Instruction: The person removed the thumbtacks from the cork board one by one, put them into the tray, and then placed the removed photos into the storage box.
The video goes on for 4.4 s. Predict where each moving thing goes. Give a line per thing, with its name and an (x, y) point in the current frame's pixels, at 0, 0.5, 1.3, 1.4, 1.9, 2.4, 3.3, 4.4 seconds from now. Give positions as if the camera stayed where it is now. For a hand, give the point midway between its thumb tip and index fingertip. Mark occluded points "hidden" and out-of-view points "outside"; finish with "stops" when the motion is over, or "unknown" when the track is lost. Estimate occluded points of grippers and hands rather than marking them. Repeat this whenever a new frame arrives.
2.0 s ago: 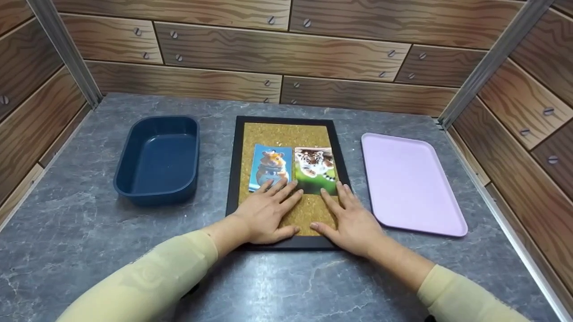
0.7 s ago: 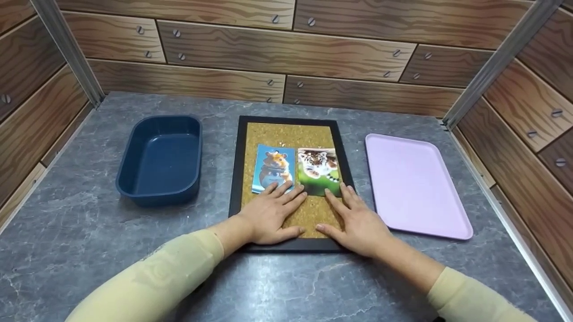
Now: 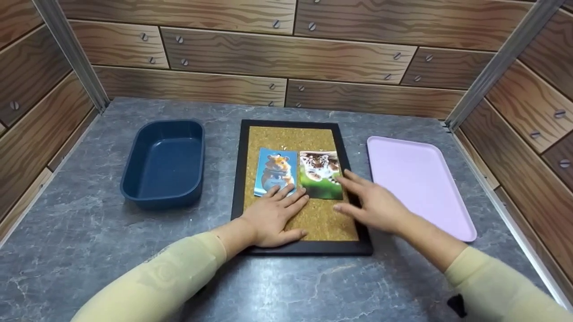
right hand: (342, 193) (341, 167) (326, 145) (324, 145) (322, 151) (320, 152) (318, 159) (318, 161)

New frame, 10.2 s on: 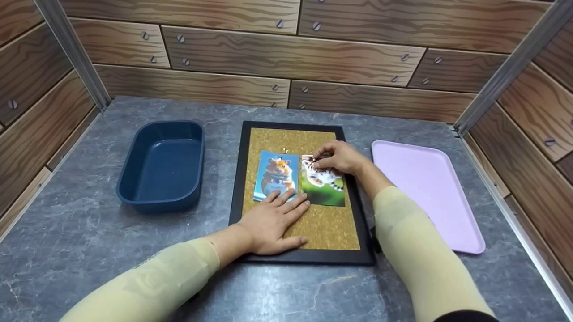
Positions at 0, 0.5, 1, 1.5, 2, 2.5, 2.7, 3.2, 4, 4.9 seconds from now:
small metal thumbtack: (314, 161) (314, 161) (315, 160) (315, 159) (315, 160) (316, 159) (316, 158) (317, 155) (318, 151) (328, 144)
right hand: (321, 166) (321, 167) (322, 166) (322, 166) (324, 166) (323, 164) (324, 164) (324, 161) (325, 157) (335, 149)

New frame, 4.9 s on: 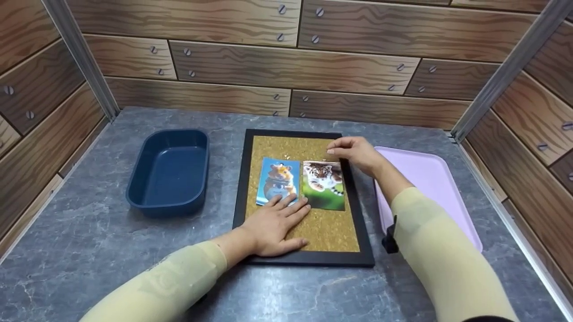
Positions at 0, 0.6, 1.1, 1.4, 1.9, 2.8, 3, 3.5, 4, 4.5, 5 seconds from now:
small metal thumbtack: (328, 150) (344, 149) (356, 148) (364, 149) (379, 153) (393, 160) (395, 163) (400, 167) (401, 173) (399, 178) (398, 183)
right hand: (335, 155) (350, 153) (363, 152) (370, 154) (384, 159) (398, 165) (400, 167) (404, 171) (406, 178) (404, 182) (402, 186)

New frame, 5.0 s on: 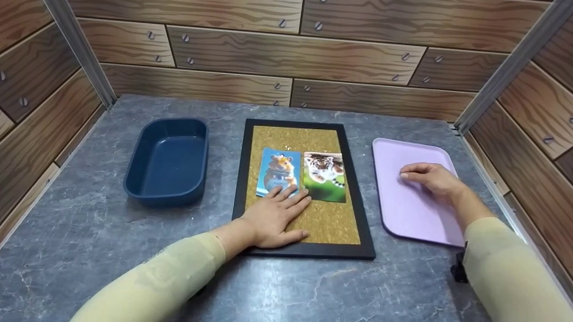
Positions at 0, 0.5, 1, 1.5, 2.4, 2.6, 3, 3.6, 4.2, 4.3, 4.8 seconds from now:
right hand: (404, 178) (403, 179) (402, 180) (402, 179) (404, 172) (404, 168) (395, 156) (377, 152) (357, 152) (355, 153) (349, 157)

